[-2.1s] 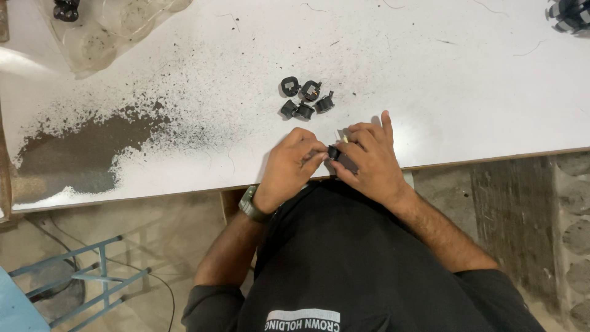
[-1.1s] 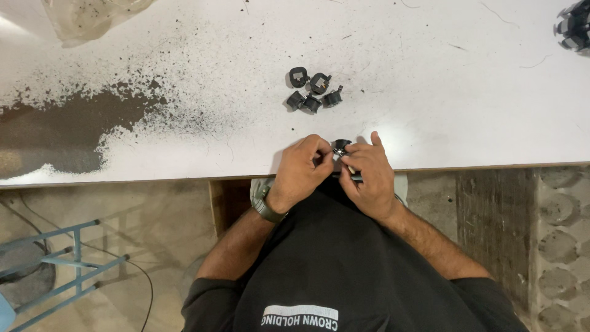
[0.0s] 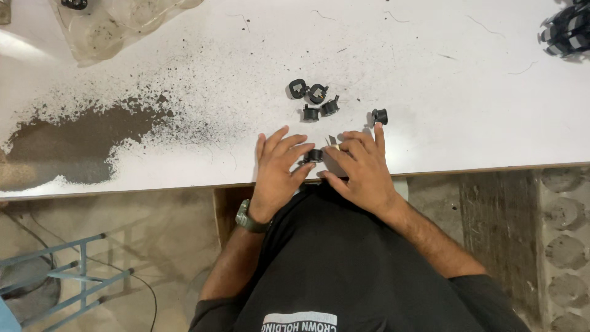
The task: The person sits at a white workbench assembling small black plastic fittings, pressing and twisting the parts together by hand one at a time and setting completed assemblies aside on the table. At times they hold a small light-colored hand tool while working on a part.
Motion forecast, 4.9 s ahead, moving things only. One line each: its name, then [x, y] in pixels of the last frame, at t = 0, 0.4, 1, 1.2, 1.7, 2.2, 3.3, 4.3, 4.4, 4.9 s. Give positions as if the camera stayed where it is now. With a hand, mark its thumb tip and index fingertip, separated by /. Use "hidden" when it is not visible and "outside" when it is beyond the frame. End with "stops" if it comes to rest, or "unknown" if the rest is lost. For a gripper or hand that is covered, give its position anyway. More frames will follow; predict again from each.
black plastic bobbin fitting: [313, 156] [336, 160] [335, 158] [335, 157] [334, 157] [332, 157] [333, 157] [332, 162] stops
small knife with light-colored taped handle: [337, 145] [351, 152] [343, 173] [344, 177] [344, 179] [343, 180] [349, 146] [344, 150] [344, 149] [343, 179]
left hand: [311, 167]/[311, 146] [322, 168]/[328, 158] [324, 166]/[324, 159] [325, 168]/[325, 162] [329, 169]/[329, 166] [323, 167]/[323, 162] [321, 159]/[320, 152] [316, 165]/[314, 163] [317, 166]/[315, 163] [324, 171]/[321, 170]
right hand: [326, 175]/[329, 153] [337, 172]/[345, 156] [342, 175]/[345, 169] [340, 175]/[342, 168] [338, 177]/[340, 170] [338, 178]/[341, 176] [334, 171]/[342, 150] [334, 174]/[338, 157] [335, 172]/[339, 155] [339, 179]/[341, 172]

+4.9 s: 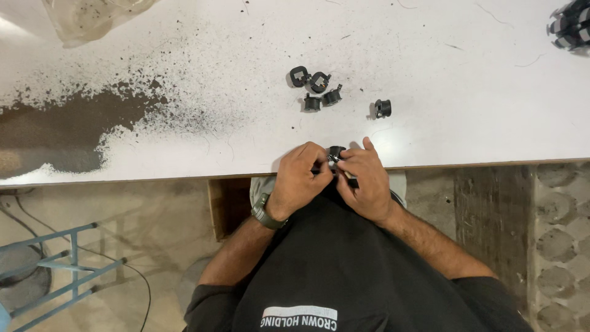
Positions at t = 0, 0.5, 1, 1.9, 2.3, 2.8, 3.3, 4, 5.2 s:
black plastic bobbin fitting: [336, 154] [344, 139] [403, 48] stops
black plastic bobbin fitting: [313, 103] [313, 103] [315, 119] [328, 151] [328, 151] [329, 150] [329, 151] [326, 151] [323, 157]
small knife with light-colored taped handle: [345, 171] [351, 160] [364, 143] [346, 145] [344, 169] [341, 171] [341, 172] [337, 174] [334, 146]
left hand: [325, 162]/[322, 161] [333, 157]/[329, 153] [319, 124]/[315, 110] [308, 172]/[305, 168] [328, 172]/[320, 158] [318, 160]/[318, 155] [321, 161]/[321, 154] [317, 162]/[319, 156] [316, 160]/[315, 154]
right hand: [340, 171]/[342, 164] [350, 157]/[350, 152] [365, 151]/[359, 146] [333, 163]/[340, 149] [340, 170]/[345, 160] [335, 170]/[336, 163] [334, 170]/[336, 163] [334, 170]/[333, 169] [326, 170]/[328, 152]

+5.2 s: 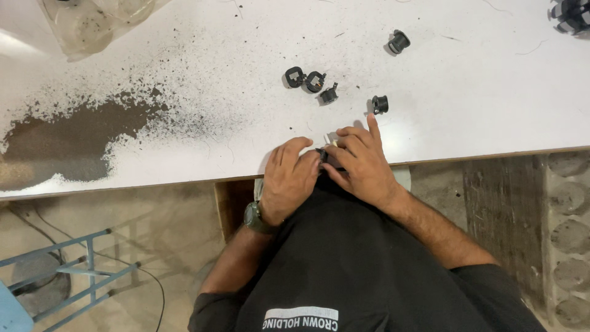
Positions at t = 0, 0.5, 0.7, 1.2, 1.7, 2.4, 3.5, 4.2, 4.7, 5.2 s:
black plastic bobbin fitting: [322, 155] [321, 153] [324, 152] [327, 154] [375, 115] [378, 108] stops
black plastic bobbin fitting: [328, 95] [328, 95] [328, 95] [328, 95] [328, 95] [328, 95] [330, 149] stops
small knife with light-colored taped handle: [334, 144] [337, 143] [339, 157] [340, 170] [381, 133] [351, 133] [340, 134] [340, 165] [341, 170] [341, 169]
left hand: [315, 159]/[313, 152] [307, 160]/[303, 158] [313, 160]/[309, 159] [316, 161]/[312, 161] [333, 119]/[310, 102] [327, 167]/[325, 153] [324, 162]/[323, 155] [321, 160]/[317, 152] stops
right hand: [327, 168]/[328, 149] [330, 166]/[331, 148] [337, 166]/[334, 159] [335, 168]/[333, 164] [379, 138]/[379, 131] [333, 159]/[341, 135] [332, 162]/[334, 140] [339, 168]/[340, 160] [335, 167]/[335, 161] [335, 167]/[336, 163]

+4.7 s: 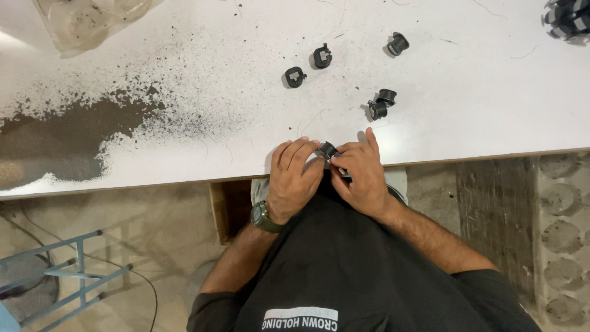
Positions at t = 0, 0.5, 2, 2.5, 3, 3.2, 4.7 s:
small knife with light-colored taped handle: [340, 170] [340, 170] [337, 140] [338, 143] [342, 142] [342, 141] [339, 159]
left hand: [320, 162]/[320, 158] [317, 159]/[317, 155] [314, 163]/[316, 159] [317, 167]/[316, 163] [312, 163]/[311, 162] stops
right hand: [334, 167]/[335, 161] [334, 167]/[335, 163] [335, 166]/[331, 149] [333, 168]/[332, 152] [333, 166]/[336, 151] [332, 165]/[336, 150] [336, 172]/[334, 165]

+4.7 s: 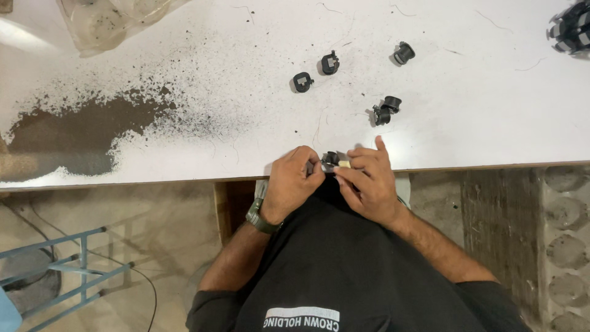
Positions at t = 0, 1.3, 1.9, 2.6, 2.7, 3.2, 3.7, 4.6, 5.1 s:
black plastic bobbin fitting: [330, 160] [373, 92] stops
black plastic bobbin fitting: [302, 82] [302, 82] [328, 151] stops
small knife with light-colored taped handle: [344, 164] [371, 146] [348, 141] [345, 157] [340, 168] [340, 173] [340, 174] [338, 174] [349, 149]
left hand: [318, 163]/[314, 162] [288, 99]/[302, 65] [336, 164]/[321, 141] [318, 161]/[317, 154] [319, 160]/[317, 155] [317, 160]/[317, 155] [324, 163]/[323, 161] [318, 163]/[318, 158] [316, 158]/[312, 146]
right hand: [339, 177]/[338, 169] [370, 149]/[369, 140] [334, 165]/[338, 145] [341, 166]/[339, 158] [337, 171]/[339, 163] [334, 170]/[335, 164] [333, 168]/[335, 163] [334, 169]/[331, 166] [346, 164]/[342, 155]

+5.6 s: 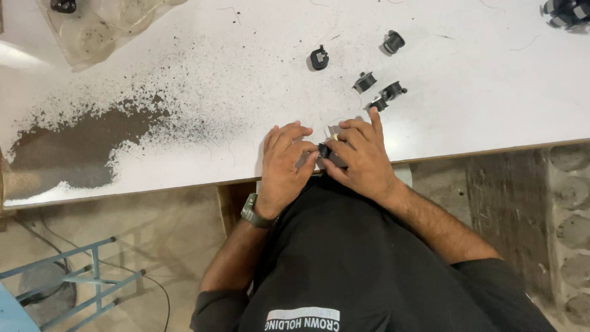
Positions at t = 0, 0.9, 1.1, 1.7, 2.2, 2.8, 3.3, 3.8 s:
black plastic bobbin fitting: [324, 149] [323, 151] [324, 151] [328, 150] [371, 109] stops
black plastic bobbin fitting: [319, 59] [319, 59] [319, 59] [319, 59] [318, 56] [327, 145] stops
small knife with light-colored taped handle: [335, 136] [336, 138] [337, 156] [339, 167] [345, 147] [342, 132] [357, 133] [344, 164]
left hand: [315, 156]/[314, 151] [308, 159]/[305, 157] [312, 159]/[309, 158] [320, 159]/[316, 157] [334, 66]/[318, 32] [333, 155]/[322, 137] [321, 161]/[311, 155] [323, 158]/[321, 153]
right hand: [327, 163]/[329, 144] [328, 163]/[329, 144] [335, 164]/[333, 158] [333, 166]/[332, 162] [348, 156]/[341, 151] [334, 157]/[334, 134] [337, 162]/[345, 139] [340, 163]/[339, 155]

